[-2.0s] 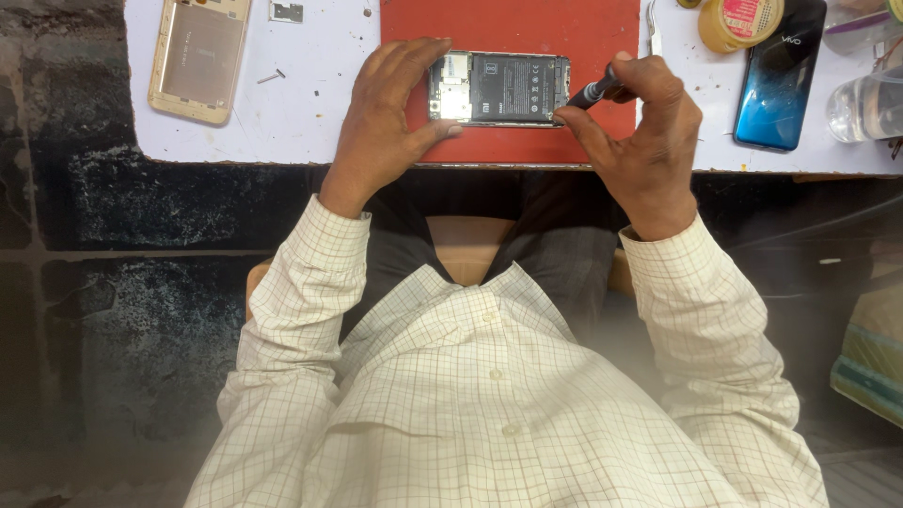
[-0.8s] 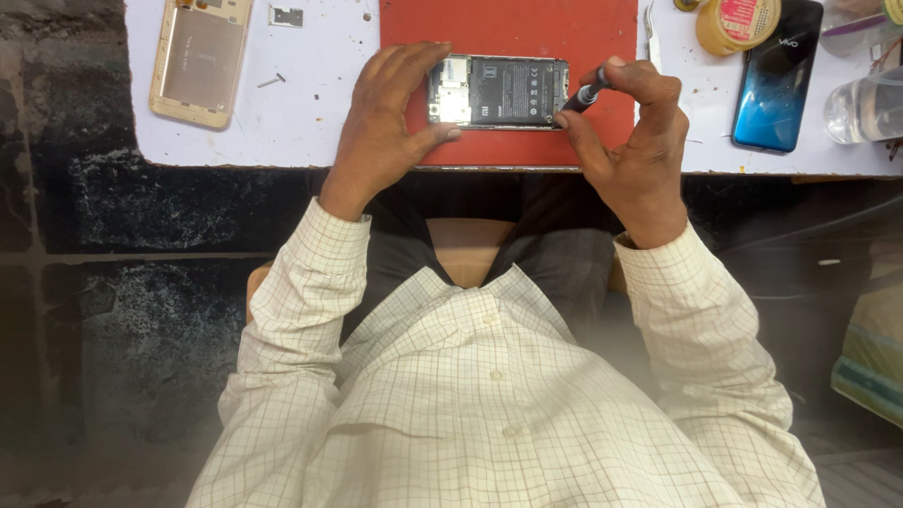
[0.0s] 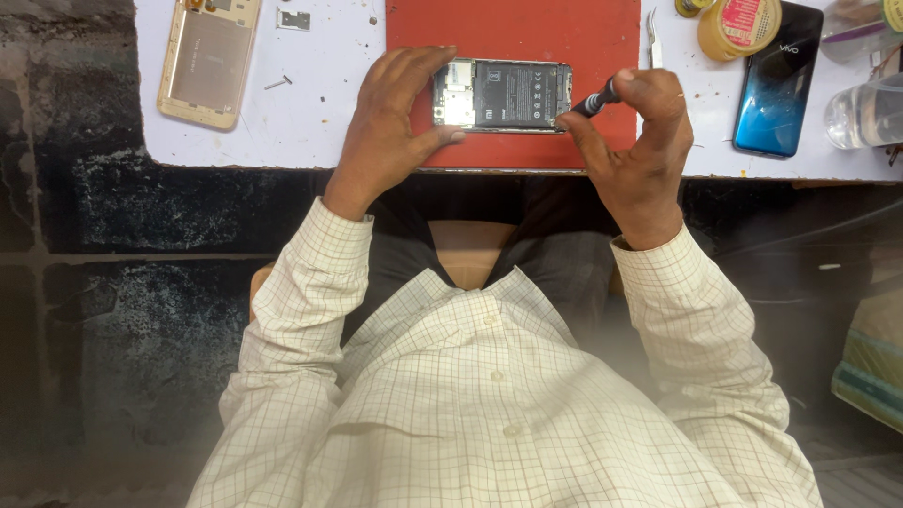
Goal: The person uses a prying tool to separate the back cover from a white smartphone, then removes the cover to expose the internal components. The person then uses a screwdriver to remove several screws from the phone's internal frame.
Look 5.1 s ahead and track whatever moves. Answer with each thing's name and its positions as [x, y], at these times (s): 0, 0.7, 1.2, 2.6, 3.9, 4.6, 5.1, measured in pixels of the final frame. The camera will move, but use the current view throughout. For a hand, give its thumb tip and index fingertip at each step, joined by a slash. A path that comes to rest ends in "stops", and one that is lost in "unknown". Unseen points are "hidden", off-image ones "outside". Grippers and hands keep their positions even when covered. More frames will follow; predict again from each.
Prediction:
grey precision screwdriver: [593, 103] [591, 96] [595, 97] [592, 103] [589, 104] [611, 94] [647, 88]
left hand: [464, 140]/[449, 54] [465, 141]/[449, 54] [465, 140]/[450, 55] [465, 141]/[449, 55] [465, 132]/[450, 57] [546, 131]/[541, 123] [395, 46]/[382, 45]
right hand: [566, 111]/[621, 73] [571, 114]/[620, 71] [573, 110]/[621, 74] [579, 115]/[619, 76] [580, 114]/[619, 82] [591, 109]/[677, 65] [625, 96]/[712, 69]

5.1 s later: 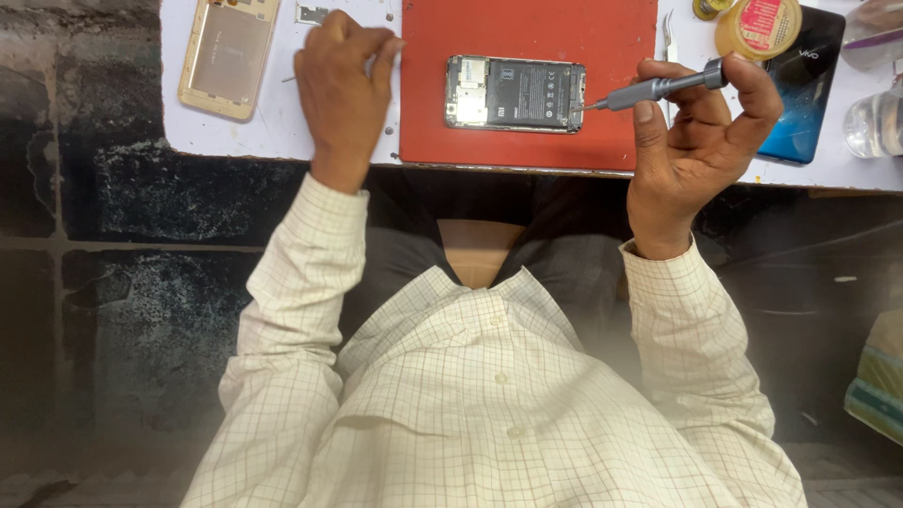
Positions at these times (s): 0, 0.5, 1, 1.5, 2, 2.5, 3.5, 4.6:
grey precision screwdriver: [657, 89] [658, 94] [664, 87] [651, 69] [641, 75] [632, 78] [624, 66] [623, 64]
left hand: [405, 44]/[391, 43] [373, 29]/[363, 31] [345, 21]/[351, 11] [472, 133]/[453, 58] stops
right hand: [634, 96]/[723, 71] [637, 101]/[724, 77] [644, 93]/[727, 70] [633, 81]/[707, 48] [625, 88]/[689, 55] [614, 84]/[670, 48] [588, 89]/[658, 31] [608, 82]/[654, 30]

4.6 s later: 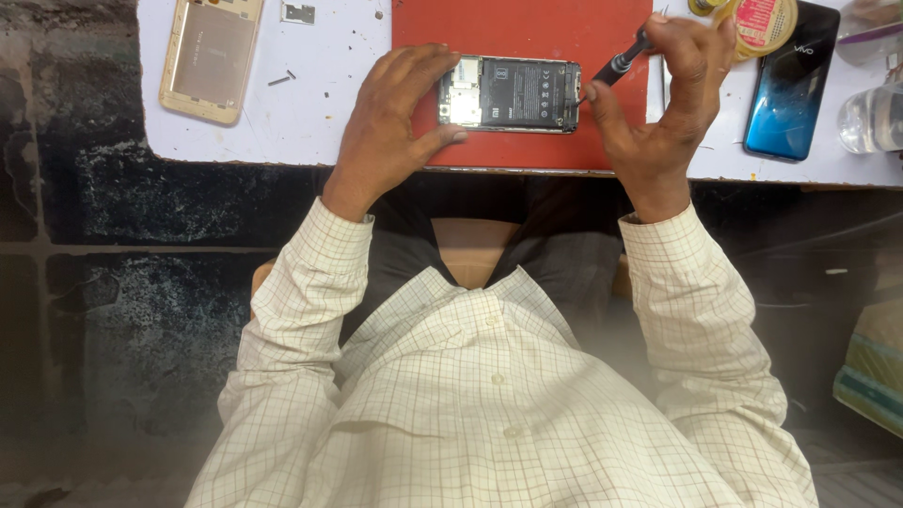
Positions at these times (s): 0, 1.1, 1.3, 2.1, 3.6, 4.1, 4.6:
grey precision screwdriver: [619, 63] [617, 72] [615, 76] [615, 71] [643, 62] [623, 61] [621, 59]
left hand: [466, 140]/[452, 60] [467, 142]/[453, 61] [468, 143]/[454, 62] [467, 142]/[453, 60] [359, 53]/[352, 47] [355, 54]/[347, 39] [342, 42]/[340, 28]
right hand: [604, 82]/[650, 30] [605, 84]/[654, 39] [609, 86]/[655, 35] [593, 84]/[650, 38] [623, 75]/[702, 35] [597, 71]/[665, 28] [594, 67]/[655, 28]

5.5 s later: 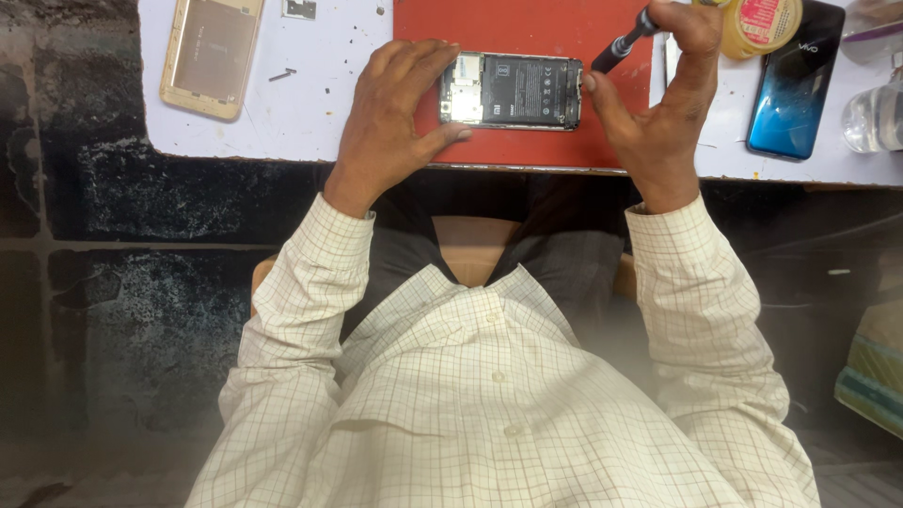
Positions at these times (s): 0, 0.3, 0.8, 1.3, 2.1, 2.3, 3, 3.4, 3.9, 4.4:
grey precision screwdriver: [619, 48] [621, 49] [624, 45] [626, 45] [627, 50] [627, 48] [629, 54] [656, 48] [628, 61] [682, 53]
tiny screw: hidden hidden hidden hidden hidden hidden hidden [582, 82] [545, 98] hidden
left hand: [471, 140]/[451, 51] [473, 139]/[452, 51] [473, 140]/[454, 51] [472, 140]/[454, 52] [473, 140]/[455, 54] [474, 141]/[456, 53] [475, 138]/[454, 54] [494, 112]/[478, 65] [544, 107]/[540, 104] [351, 41]/[343, 36]
right hand: [599, 72]/[655, 16] [610, 70]/[660, 14] [611, 57]/outside [613, 60]/[663, 9] [609, 68]/[662, 19] [605, 64]/[660, 18] [616, 62]/[672, 22] [634, 58]/[723, 18] [607, 73]/[710, 30] [658, 65]/[752, 30]

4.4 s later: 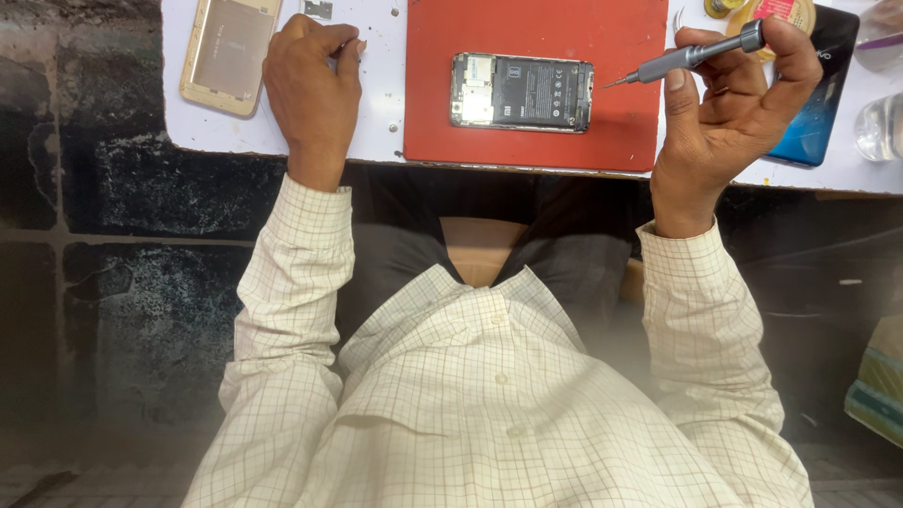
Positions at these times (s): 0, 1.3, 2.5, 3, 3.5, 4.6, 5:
grey precision screwdriver: [690, 56] [644, 31] [620, 27] [633, 20] stops
left hand: [360, 42]/[352, 37] [490, 144]/[470, 64] stops
right hand: [666, 69]/[761, 35] [623, 37]/[687, 1] [607, 46]/outside [607, 36]/outside [610, 37]/outside [619, 37]/outside [617, 36]/outside

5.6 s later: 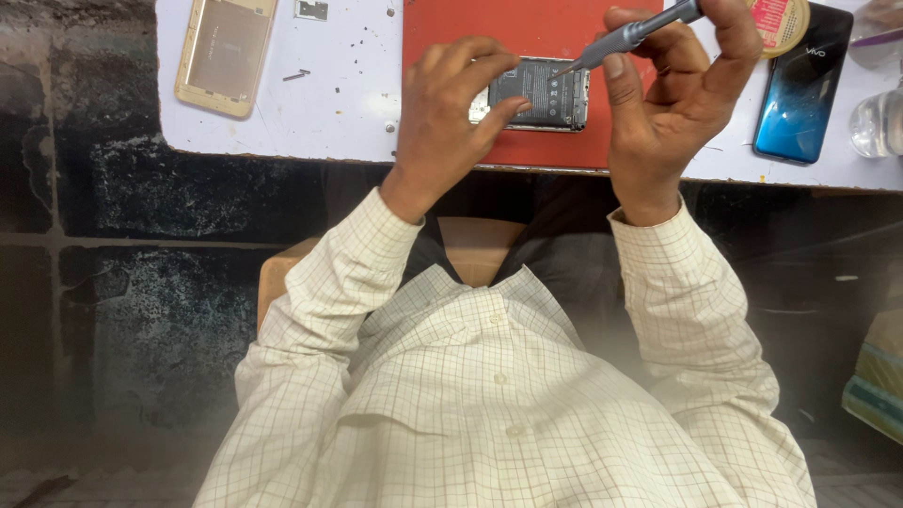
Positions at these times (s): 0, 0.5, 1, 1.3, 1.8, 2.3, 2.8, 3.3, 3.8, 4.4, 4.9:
grey precision screwdriver: [631, 35] [647, 54] [656, 66] [654, 44] [644, 34] [630, 22] [623, 21] [616, 22] [622, 16] stops
tiny screw: [555, 73] [459, 57] [362, 33] hidden hidden hidden hidden hidden hidden hidden hidden
left hand: [525, 106]/[510, 64] [461, 63]/[450, 62] [364, 41]/[357, 35] [363, 41]/[353, 23] [370, 42]/[360, 25] [502, 137]/[480, 69] [498, 145]/[479, 57] stops
right hand: [604, 50]/[702, 3] [618, 69]/[725, 30] [634, 75]/[717, 46] [629, 56]/[716, 19] [618, 42]/[697, 2] [602, 22]/[661, 3] [594, 34]/outside [604, 37]/outside [602, 35]/outside [610, 43]/outside [598, 38]/outside

